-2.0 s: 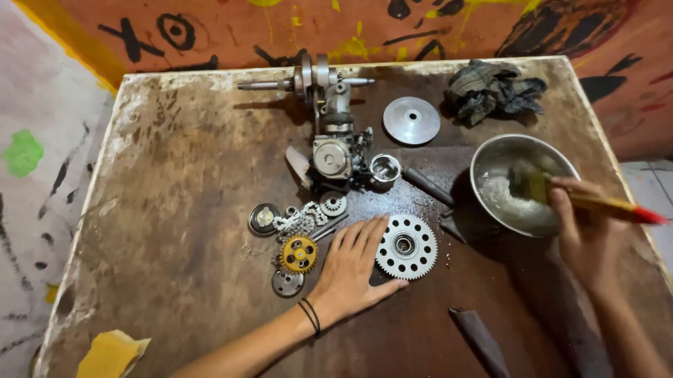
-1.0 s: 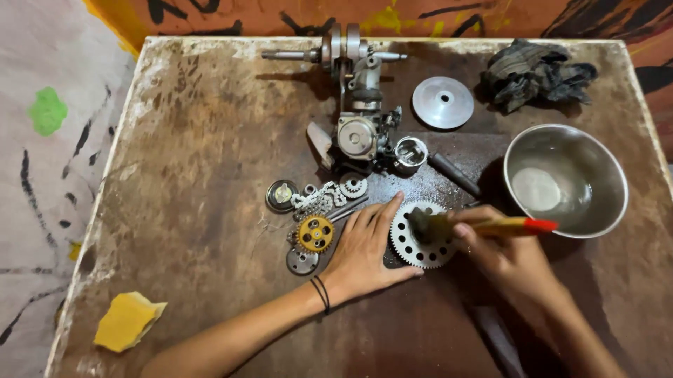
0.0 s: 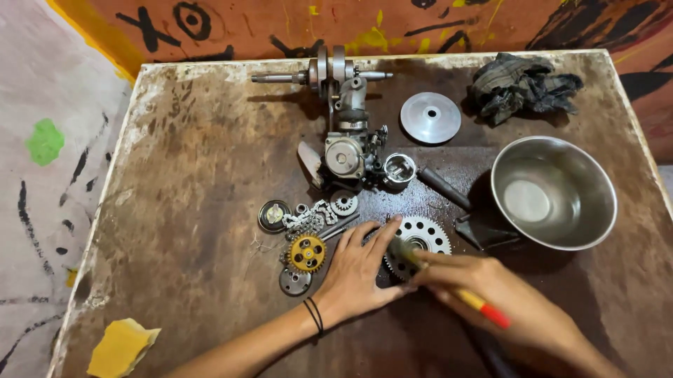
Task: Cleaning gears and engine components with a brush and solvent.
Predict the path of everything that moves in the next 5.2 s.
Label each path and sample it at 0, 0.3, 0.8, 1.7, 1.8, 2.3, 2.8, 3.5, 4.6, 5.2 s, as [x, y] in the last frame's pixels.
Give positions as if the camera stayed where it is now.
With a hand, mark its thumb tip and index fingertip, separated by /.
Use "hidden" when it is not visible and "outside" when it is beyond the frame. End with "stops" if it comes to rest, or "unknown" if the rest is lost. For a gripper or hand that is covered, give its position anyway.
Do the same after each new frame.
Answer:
wooden paintbrush with red tip: [450, 283] [450, 280] [459, 262] [448, 246] [449, 253] [464, 236] [461, 249] [468, 239] [453, 261] [453, 263]
right hand: [444, 277]/[425, 265] [441, 269]/[425, 247] [444, 272]/[443, 245] [436, 270]/[443, 260] [444, 261]/[449, 250] [448, 250]/[453, 251] [451, 256]/[450, 250] [454, 244]/[462, 243] [442, 258]/[439, 240] [444, 260]/[440, 240]

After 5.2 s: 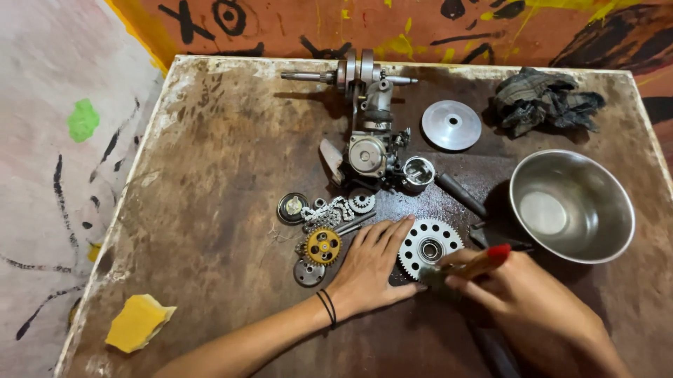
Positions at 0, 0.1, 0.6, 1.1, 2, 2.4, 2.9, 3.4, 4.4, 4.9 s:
wooden paintbrush with red tip: [466, 268] [473, 253] [467, 270] [487, 236] [488, 238] [477, 254] [490, 238] [481, 256] [488, 242] [463, 271]
right hand: [458, 264]/[454, 244] [451, 275]/[444, 259] [458, 264]/[453, 246] [462, 254]/[461, 235] [464, 251]/[464, 237] [467, 247]/[469, 235] [465, 259]/[458, 247] [462, 272]/[453, 257] [460, 269]/[454, 251] [460, 263]/[456, 244]

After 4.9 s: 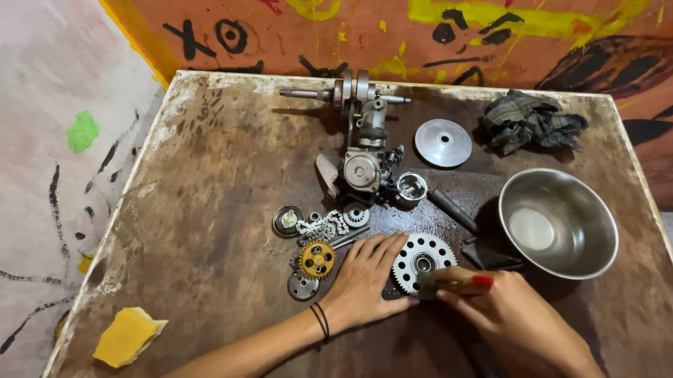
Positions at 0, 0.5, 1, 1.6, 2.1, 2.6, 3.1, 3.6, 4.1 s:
wooden paintbrush with red tip: [455, 285] [479, 251] [464, 270] [455, 279] [483, 245] [465, 267] [472, 262] [477, 250] [461, 276]
right hand: [452, 276]/[448, 257] [456, 270]/[453, 260] [447, 283]/[441, 268] [449, 273]/[448, 258] [453, 267]/[452, 257] [456, 268]/[453, 256] [461, 263]/[460, 249] [449, 273]/[448, 260] [454, 274]/[452, 258]

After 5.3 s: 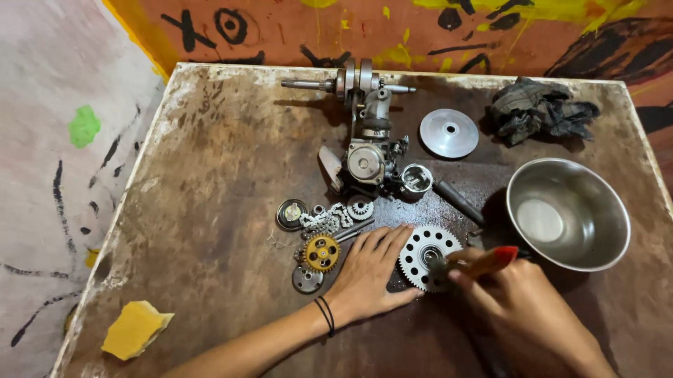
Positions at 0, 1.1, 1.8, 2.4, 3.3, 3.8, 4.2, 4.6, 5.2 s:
wooden paintbrush with red tip: [475, 266] [489, 241] [480, 257] [491, 243] [489, 242] [469, 269] [483, 257] [486, 249] [486, 246]
right hand: [463, 256]/[466, 243] [460, 265]/[459, 253] [466, 259]/[469, 244] [466, 254]/[470, 241] [460, 267]/[461, 253] [456, 268]/[456, 248] [458, 281]/[452, 261] [467, 259]/[470, 247] [462, 262]/[463, 246]

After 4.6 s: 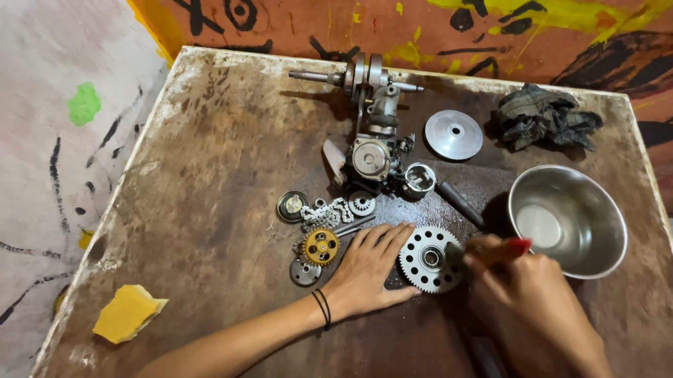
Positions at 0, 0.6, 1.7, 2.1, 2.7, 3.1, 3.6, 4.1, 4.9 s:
wooden paintbrush with red tip: [488, 253] [488, 250] [482, 262] [495, 248] [489, 252] [485, 259] [494, 246] [480, 266] [486, 256]
right hand: [469, 262]/[472, 251] [464, 265]/[466, 249] [463, 271]/[462, 254] [462, 275]/[461, 259] [460, 279]/[457, 259] [474, 263]/[478, 247] [461, 268]/[464, 256] [460, 275]/[458, 252] [461, 273]/[457, 257]

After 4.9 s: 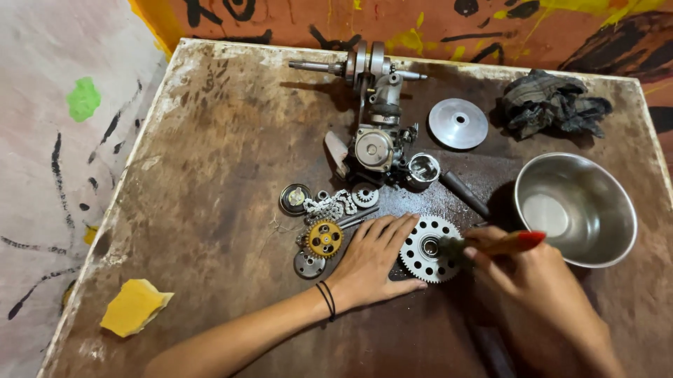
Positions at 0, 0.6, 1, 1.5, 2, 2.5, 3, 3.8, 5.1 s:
wooden paintbrush with red tip: [492, 246] [495, 238] [482, 261] [487, 252] [480, 248] [483, 246] [472, 255] [494, 234] [491, 246]
right hand: [466, 263]/[462, 247] [464, 256]/[466, 243] [467, 251]/[468, 242] [455, 277]/[448, 259] [463, 250]/[468, 235] [452, 261]/[450, 247] [460, 247]/[459, 237] [460, 253]/[461, 238] [474, 248]/[477, 235]

